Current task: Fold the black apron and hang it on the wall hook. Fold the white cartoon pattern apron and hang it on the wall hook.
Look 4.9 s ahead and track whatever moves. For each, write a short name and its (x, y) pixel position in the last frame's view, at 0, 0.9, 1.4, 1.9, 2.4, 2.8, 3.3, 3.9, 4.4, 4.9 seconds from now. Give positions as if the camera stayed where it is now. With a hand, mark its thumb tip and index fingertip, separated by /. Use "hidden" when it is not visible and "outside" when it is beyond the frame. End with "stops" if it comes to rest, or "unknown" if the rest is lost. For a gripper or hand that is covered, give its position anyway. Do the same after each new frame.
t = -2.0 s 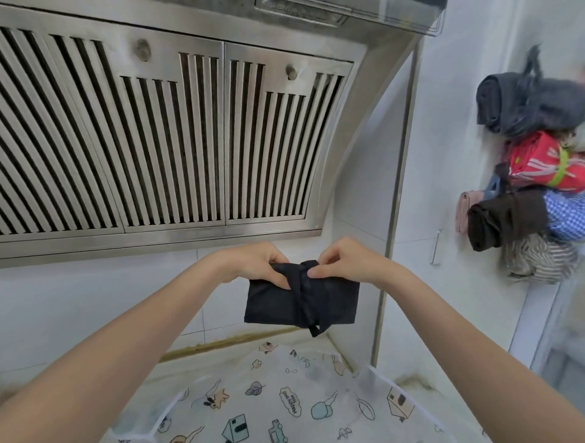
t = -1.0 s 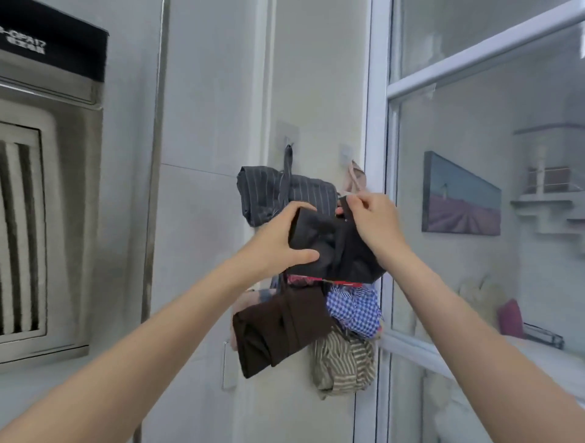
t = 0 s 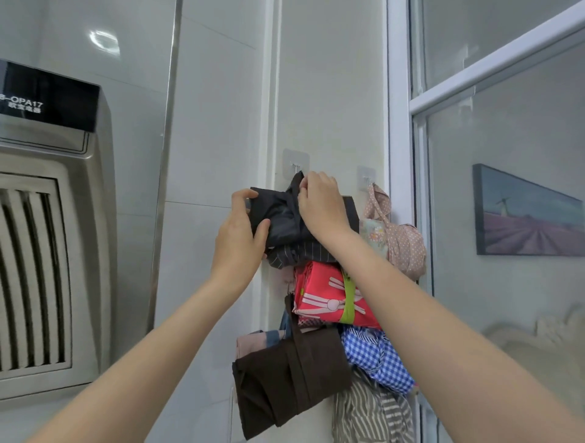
left hand: (265, 216)/(257, 192) outside unknown
right hand: (307, 190)/(302, 189) outside unknown

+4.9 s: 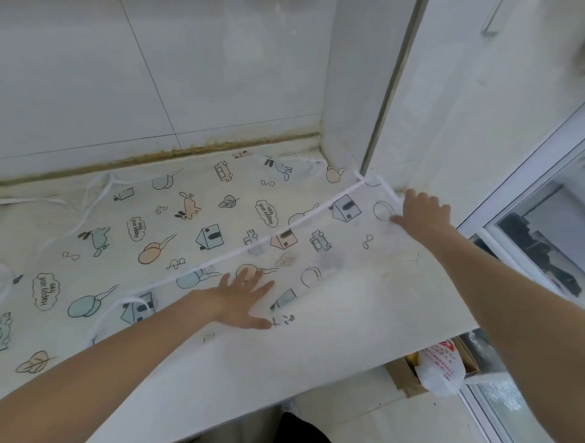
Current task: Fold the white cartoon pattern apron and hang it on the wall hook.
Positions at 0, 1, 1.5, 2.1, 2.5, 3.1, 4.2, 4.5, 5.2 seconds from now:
white cartoon pattern apron: (215, 251) (236, 249) (218, 258) (184, 266) (156, 251) (149, 276) (206, 301) (208, 297) (217, 283)
left hand: (273, 324)/(272, 280) (295, 307)/(297, 260) (195, 304)/(209, 281) (127, 327)/(144, 295) (151, 330)/(151, 303) (106, 319)/(108, 282) (155, 331)/(168, 297) (161, 329)/(166, 295) (204, 252)/(204, 245)
right hand: (394, 215)/(413, 198) (353, 290)/(341, 238) (248, 302)/(237, 272) (122, 322)/(119, 319) (113, 292)/(100, 293) (153, 166)/(151, 168) (295, 288)/(292, 263) (285, 266)/(272, 257) (279, 186)/(277, 183)

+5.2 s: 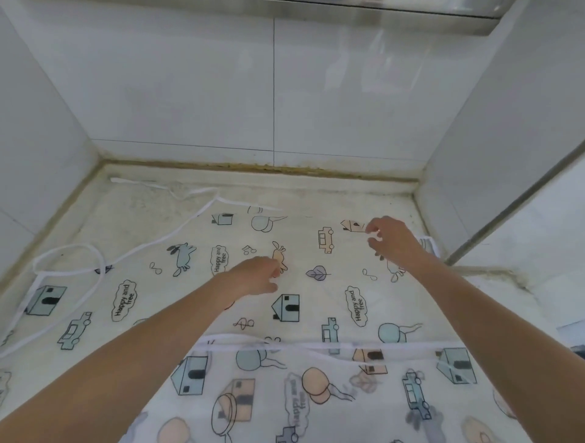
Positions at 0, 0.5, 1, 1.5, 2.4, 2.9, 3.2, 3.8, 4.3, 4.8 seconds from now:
white cartoon pattern apron: (283, 324) (285, 319) (295, 306) (293, 301) (280, 355) (290, 401) (321, 366) (342, 331) (346, 366) (341, 373)
left hand: (275, 284)/(276, 274) (288, 255)/(300, 231) (312, 224)/(325, 203) (262, 207)/(272, 197) (262, 376)/(279, 357) (288, 366)/(290, 357) (325, 243)/(322, 239) (417, 316)/(433, 290) (394, 337)/(441, 310) (265, 302)/(269, 301)
right hand: (371, 236)/(368, 230) (347, 255)/(347, 231) (348, 217)/(354, 213) (434, 168)/(441, 150) (443, 394)/(434, 379) (489, 379)/(507, 375) (526, 232)/(519, 229) (528, 244)/(527, 250) (502, 356)/(486, 346) (507, 360)/(490, 354)

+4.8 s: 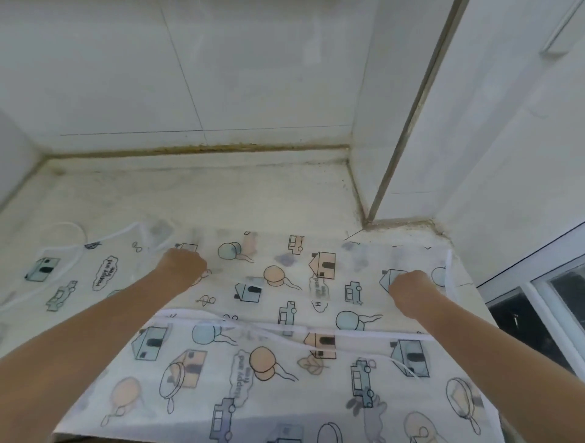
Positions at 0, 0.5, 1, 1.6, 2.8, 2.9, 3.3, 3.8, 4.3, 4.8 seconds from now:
white cartoon pattern apron: (256, 324) (234, 324) (214, 324) (218, 322) (263, 321) (263, 319) (242, 311) (196, 309) (207, 307) (224, 308)
left hand: (183, 267)/(193, 267) (196, 310)/(200, 295) (223, 266)/(226, 238) (212, 295)/(225, 243) (319, 303)/(319, 250) (321, 300)/(320, 247) (233, 261)/(237, 240) (159, 286)/(145, 267) (158, 286)/(166, 276) (184, 245)/(199, 218)
right hand: (411, 299)/(402, 297) (279, 294)/(267, 284) (242, 267)/(241, 237) (247, 297)/(255, 239) (373, 269)/(404, 233) (366, 264)/(396, 228) (328, 285)/(329, 247) (173, 252)/(151, 243) (270, 243)/(275, 243) (300, 246)/(305, 234)

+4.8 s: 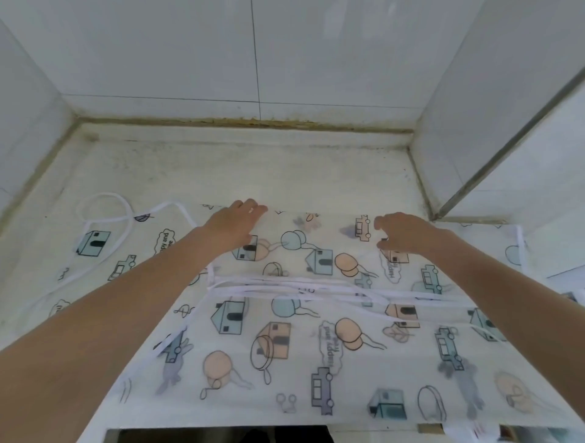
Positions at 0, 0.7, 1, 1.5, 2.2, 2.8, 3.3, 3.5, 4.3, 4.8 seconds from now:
white cartoon pattern apron: (292, 301) (298, 295) (304, 261) (293, 289) (291, 294) (272, 290) (260, 280) (279, 266) (245, 263) (262, 302)
left hand: (250, 230)/(265, 203) (258, 200)/(260, 196) (236, 195)/(243, 191) (234, 313)/(236, 296) (227, 322)/(236, 312) (295, 325)/(272, 289) (272, 314)/(247, 266) (278, 293)/(266, 247) (266, 321)/(283, 290) (334, 441)/(342, 415)
right hand: (377, 241)/(379, 228) (409, 233)/(400, 215) (439, 218)/(431, 211) (397, 367)/(381, 332) (372, 335)/(359, 328) (332, 360)/(327, 355) (349, 349)/(351, 292) (347, 346)/(362, 297) (370, 349)/(377, 306) (376, 396)/(388, 336)

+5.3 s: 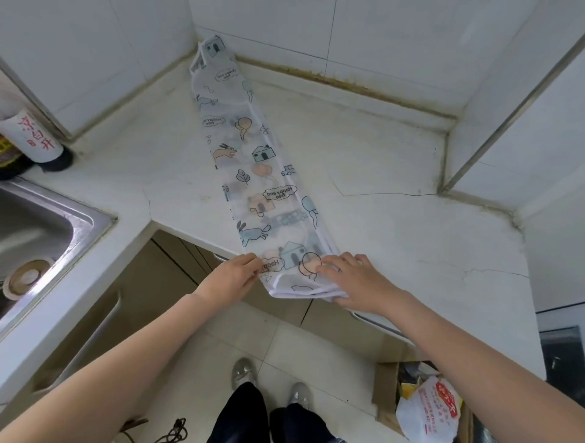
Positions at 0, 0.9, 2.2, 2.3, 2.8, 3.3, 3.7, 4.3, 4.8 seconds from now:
white cartoon pattern apron: (256, 178) (244, 178) (243, 165) (242, 163) (238, 161) (235, 162) (257, 162) (271, 172) (254, 168)
left hand: (252, 282)/(258, 273) (235, 249)/(241, 266) (246, 253)/(248, 236) (237, 238)/(238, 253) (212, 221)/(215, 236) (266, 229)/(257, 204) (283, 244)/(277, 213) (281, 267)/(270, 236) (246, 242)/(241, 233)
right hand: (326, 300)/(316, 267) (314, 229)/(313, 235) (307, 245)/(295, 227) (304, 232)/(302, 234) (298, 207)/(298, 211) (280, 212)/(275, 190) (284, 243)/(290, 208) (322, 261)/(297, 223) (301, 216)/(303, 218)

